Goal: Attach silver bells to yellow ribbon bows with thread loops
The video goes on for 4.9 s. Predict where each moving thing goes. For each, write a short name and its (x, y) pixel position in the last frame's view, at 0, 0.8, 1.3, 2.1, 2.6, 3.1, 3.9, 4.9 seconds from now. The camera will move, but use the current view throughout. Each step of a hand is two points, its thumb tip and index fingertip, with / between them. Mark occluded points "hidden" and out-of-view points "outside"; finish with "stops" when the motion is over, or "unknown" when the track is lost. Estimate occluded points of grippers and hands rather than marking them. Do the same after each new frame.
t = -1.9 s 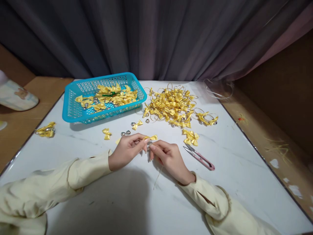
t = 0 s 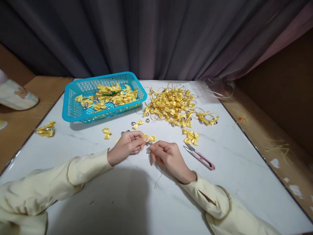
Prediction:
thin gold thread: (159, 174) (161, 175) (161, 174) (160, 176) (160, 177) (161, 168) (157, 162) (156, 167)
left hand: (153, 137)/(144, 145) (153, 139)/(142, 148) (152, 137)/(148, 145) (148, 137)/(149, 139) (147, 136)/(148, 137) (146, 136)/(148, 136) (151, 139)/(147, 148) (150, 136)/(144, 146)
right hand: (150, 146)/(150, 155) (150, 146)/(155, 159) (153, 143)/(153, 154) (155, 148)/(152, 153) (155, 148)/(153, 154) (158, 143)/(155, 146) (155, 141)/(152, 146) (154, 146)/(153, 153)

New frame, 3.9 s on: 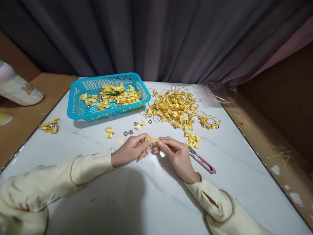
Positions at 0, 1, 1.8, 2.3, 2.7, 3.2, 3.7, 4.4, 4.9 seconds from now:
thin gold thread: (159, 163) (158, 168) (160, 175) stops
left hand: (154, 140)/(150, 149) (153, 137)/(147, 147) (153, 139)/(147, 149) (153, 139)/(147, 148) (154, 140)/(147, 149) (156, 141)/(148, 147) (154, 142)/(153, 145) (150, 145)/(157, 145) (151, 145)/(157, 145)
right hand: (158, 143)/(155, 147) (157, 147)/(155, 154) (155, 150)/(155, 158) (155, 150)/(155, 158) (154, 148)/(156, 159) (153, 147)/(154, 158) (157, 148)/(153, 153) stops

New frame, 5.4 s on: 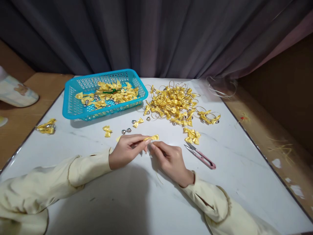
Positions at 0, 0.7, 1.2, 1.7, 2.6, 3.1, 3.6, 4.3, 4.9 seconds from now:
left hand: (150, 140)/(151, 147) (150, 142)/(152, 147) (151, 142)/(151, 149) (153, 139)/(155, 136) (152, 140)/(153, 141) (152, 142)/(154, 143) (152, 143)/(154, 146) (152, 141)/(153, 143) (151, 141)/(151, 150)
right hand: (154, 146)/(149, 150) (154, 146)/(150, 153) (154, 146)/(150, 152) (161, 146)/(156, 140) (154, 148)/(153, 155) (154, 147)/(151, 154) (154, 148)/(152, 155) (154, 146)/(149, 147) (153, 146)/(149, 151)

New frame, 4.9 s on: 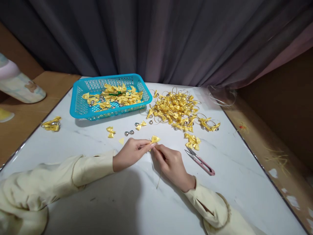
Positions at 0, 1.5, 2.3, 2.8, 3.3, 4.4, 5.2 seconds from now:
yellow ribbon bow: (154, 141) (154, 143) (155, 140) (155, 141) (154, 141) (156, 162) (157, 164)
thin gold thread: (159, 178) hidden (151, 144) (152, 147) (152, 143) (160, 144) (167, 135)
left hand: (154, 144)/(153, 153) (155, 146)/(155, 154) (157, 139)/(151, 147) (156, 143)/(154, 147) (155, 141)/(153, 146) (157, 164)/(152, 165) (159, 165)/(153, 166)
right hand: (156, 149)/(151, 154) (158, 144)/(162, 137) (151, 148)/(151, 153) (153, 149)/(148, 155) (155, 149)/(152, 152) (163, 129)/(170, 118) (173, 119)/(175, 114)

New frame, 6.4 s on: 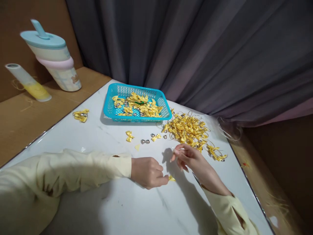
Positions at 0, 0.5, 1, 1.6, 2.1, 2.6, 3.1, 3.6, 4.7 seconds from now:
yellow ribbon bow: (171, 178) (170, 179) (171, 179) (171, 179) (173, 172) (174, 164) (174, 160) (175, 157) (174, 155)
thin gold thread: (169, 166) (166, 163) (165, 168) (164, 168) (175, 161) (187, 159) (184, 171) (179, 168) (174, 164)
small silver bell: (147, 142) (147, 142) (147, 142) (146, 144) (168, 141) (200, 150) (175, 163) (173, 162) (175, 173)
left hand: (161, 180)/(164, 184) (157, 180)/(161, 185) (160, 180)/(158, 182) (159, 178)/(157, 181) (166, 174)/(164, 176) (167, 163)/(171, 167) (169, 160)/(170, 163) (174, 156)/(172, 158) (175, 154)/(170, 156)
right hand: (173, 149)/(176, 153) (156, 145)/(156, 147) (159, 145)/(157, 150) (150, 146)/(146, 149) (168, 140)/(171, 141) (204, 154)/(204, 154) (210, 189)/(211, 192) (187, 169)/(182, 174) (180, 163)/(178, 167)

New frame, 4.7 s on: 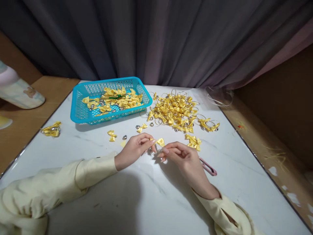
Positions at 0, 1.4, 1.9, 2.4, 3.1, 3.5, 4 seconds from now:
thin gold thread: (159, 151) (159, 151) (159, 151) (158, 151) (167, 145) (160, 151) hidden
small silver bell: (162, 159) (155, 156) (155, 156) (155, 156) hidden hidden hidden
right hand: (163, 148)/(163, 152) (163, 149)/(161, 156) (164, 149)/(161, 156) (163, 149)/(161, 155) (166, 147)/(167, 145) (165, 151)/(163, 150) (161, 149)/(160, 151)

